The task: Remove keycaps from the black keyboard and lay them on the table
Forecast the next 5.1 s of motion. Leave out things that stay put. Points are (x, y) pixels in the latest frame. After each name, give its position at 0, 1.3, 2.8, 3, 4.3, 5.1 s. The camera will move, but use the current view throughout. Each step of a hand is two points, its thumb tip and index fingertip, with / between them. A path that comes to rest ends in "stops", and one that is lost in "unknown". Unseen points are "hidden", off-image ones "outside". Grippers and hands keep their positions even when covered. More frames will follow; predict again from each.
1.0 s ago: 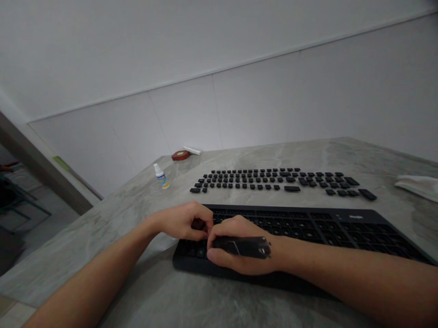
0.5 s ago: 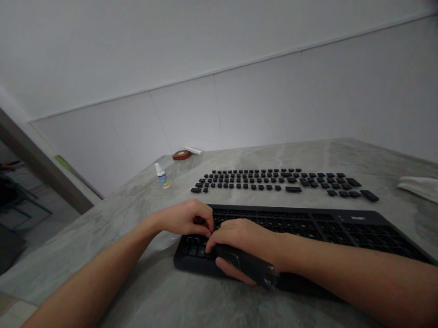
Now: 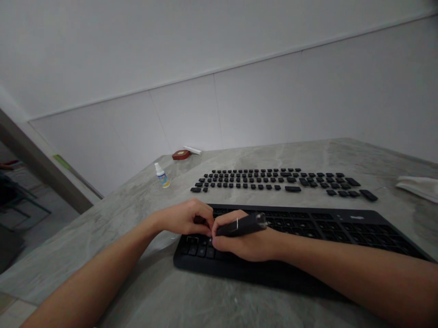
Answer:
black keycap puller tool: (240, 226) (244, 229) (242, 224) (244, 233) (244, 236) (244, 246)
left hand: (214, 234)/(210, 237) (209, 243)/(210, 248) (214, 236)/(212, 243) (215, 235)/(212, 243) (215, 233)/(215, 244) (214, 230)/(213, 240)
right hand: (217, 242)/(217, 247) (224, 250)/(214, 253) (219, 239)/(216, 246) (220, 245)/(216, 249) (222, 247)/(219, 252) (222, 249)/(220, 252)

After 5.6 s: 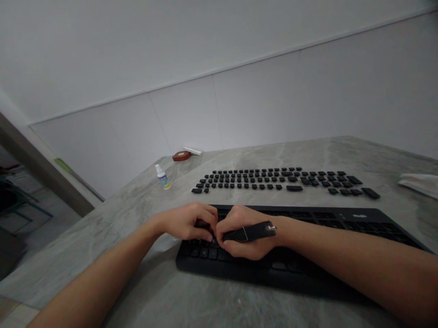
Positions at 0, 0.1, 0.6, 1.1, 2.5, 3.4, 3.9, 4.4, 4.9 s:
black keycap puller tool: (248, 233) (247, 231) (239, 246) (240, 229) (241, 224) (253, 261) (278, 231) (269, 302) (268, 303)
small black keycap: hidden hidden hidden hidden hidden hidden (222, 218) (216, 197) (219, 198)
left hand: (215, 241)/(217, 243) (215, 244)/(216, 244) (218, 239)/(212, 241) (218, 240)/(213, 243) (217, 250)/(216, 254) (222, 246)/(219, 253) (219, 223)/(228, 218) (217, 200)/(217, 200) (219, 199)/(219, 199)
right hand: (226, 244)/(225, 251) (227, 245)/(225, 252) (213, 260)/(213, 257) (216, 249)/(228, 252) (216, 244)/(225, 248) (224, 255)/(231, 258) (231, 219)/(241, 229) (231, 277)/(245, 281) (227, 279)/(236, 273)

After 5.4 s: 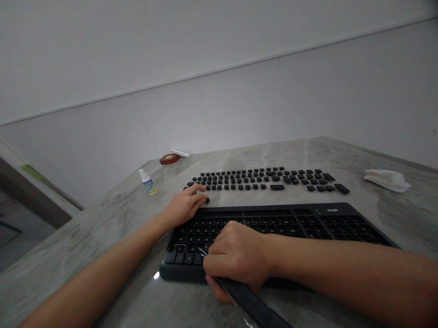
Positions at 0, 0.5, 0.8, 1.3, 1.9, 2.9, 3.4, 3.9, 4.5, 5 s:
black keycap puller tool: (247, 302) (245, 300) (245, 301) (244, 301) (243, 301) (242, 300) (243, 300) (243, 300) (247, 214) (240, 228)
small black keycap: (207, 200) (208, 200) (204, 196) (201, 193) stops
left hand: (204, 201)/(209, 198) (206, 202)/(214, 194) (207, 202)/(206, 207) (202, 197)/(204, 204) (201, 198)/(204, 203) (186, 195)/(197, 195) (185, 199)/(202, 196) (185, 200)/(203, 197) (204, 214)/(212, 214) (205, 243)/(202, 245)
right hand: (212, 279)/(217, 277) (211, 280)/(218, 277) (211, 280)/(217, 277) (211, 280)/(217, 278) (211, 283)/(219, 277) (210, 282)/(219, 277) (211, 282)/(219, 277) (211, 281)/(219, 279) (210, 226)/(217, 235) (209, 247)/(212, 248)

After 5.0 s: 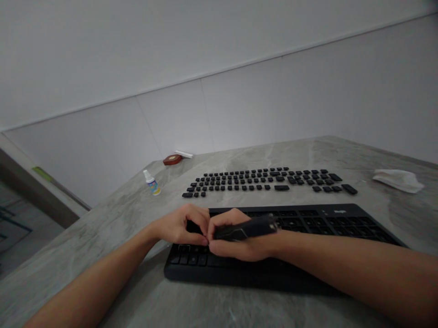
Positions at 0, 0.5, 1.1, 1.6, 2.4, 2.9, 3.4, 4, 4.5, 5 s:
black keycap puller tool: (245, 230) (241, 231) (238, 237) (235, 225) (249, 262) (247, 248) (243, 225) (244, 248) stops
left hand: (209, 244)/(206, 246) (208, 253)/(208, 255) (212, 248)/(212, 251) (213, 245)/(212, 251) (212, 242)/(214, 251) (213, 242)/(214, 249) (214, 242)/(214, 248) (216, 241)/(214, 247) (214, 257)/(217, 257) (215, 256)/(212, 258)
right hand: (213, 248)/(216, 249) (217, 252)/(217, 258) (216, 254)/(215, 260) (217, 247)/(218, 255) (222, 269)/(216, 263) (220, 261)/(217, 262) (221, 253)/(218, 255) (216, 265)/(217, 265) (217, 262)/(228, 265) (214, 258)/(228, 264)

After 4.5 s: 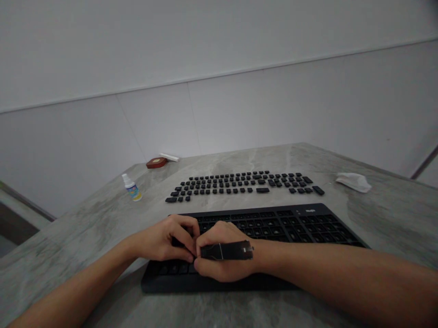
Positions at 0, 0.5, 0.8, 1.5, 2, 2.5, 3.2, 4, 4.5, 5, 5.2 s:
black keycap puller tool: (226, 251) (225, 252) (227, 273) (223, 230) (231, 210) (244, 209) (248, 210) (247, 212) (246, 214) stops
small black keycap: hidden hidden hidden hidden (199, 252) (188, 237) (193, 202) (197, 205) (197, 204) (195, 205) (194, 206)
left hand: (195, 263)/(198, 263) (195, 262)/(193, 264) (196, 261)/(193, 265) (195, 261)/(191, 264) (196, 255)/(204, 260) (191, 251)/(207, 236) (192, 205)/(193, 205) (183, 202)/(197, 200) (186, 205)/(201, 204) (183, 205)/(198, 206) (184, 207)/(197, 209)
right hand: (198, 268)/(209, 270) (195, 264)/(209, 269) (207, 276)/(210, 270) (197, 253)/(202, 260) (204, 238)/(213, 246) (213, 224)/(223, 233) (215, 221)/(225, 231) (214, 222)/(223, 233) (213, 225)/(222, 236) stops

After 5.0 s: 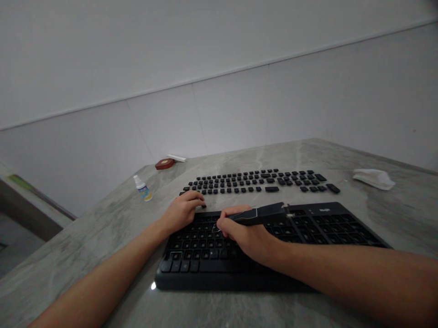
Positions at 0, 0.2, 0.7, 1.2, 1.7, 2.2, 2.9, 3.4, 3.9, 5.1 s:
black keycap puller tool: (256, 215) (256, 216) (257, 218) (257, 220) (257, 220) (255, 220) (256, 220) (256, 220) (256, 220) (239, 224)
left hand: (192, 205)/(207, 206) (193, 206)/(206, 209) (191, 205)/(203, 204) (192, 203)/(204, 203) (194, 203)/(204, 204) (193, 204)/(204, 203) (194, 204)/(206, 202) (194, 204)/(205, 201) (193, 201)/(205, 199) (213, 261)/(213, 262)
right hand: (222, 225)/(231, 236) (221, 225)/(231, 236) (219, 226)/(229, 237) (219, 226)/(230, 237) (219, 228)/(229, 239) (217, 229)/(228, 240) (216, 229)/(227, 241) (217, 229)/(227, 241) (217, 228)/(225, 241) (218, 257)/(219, 266)

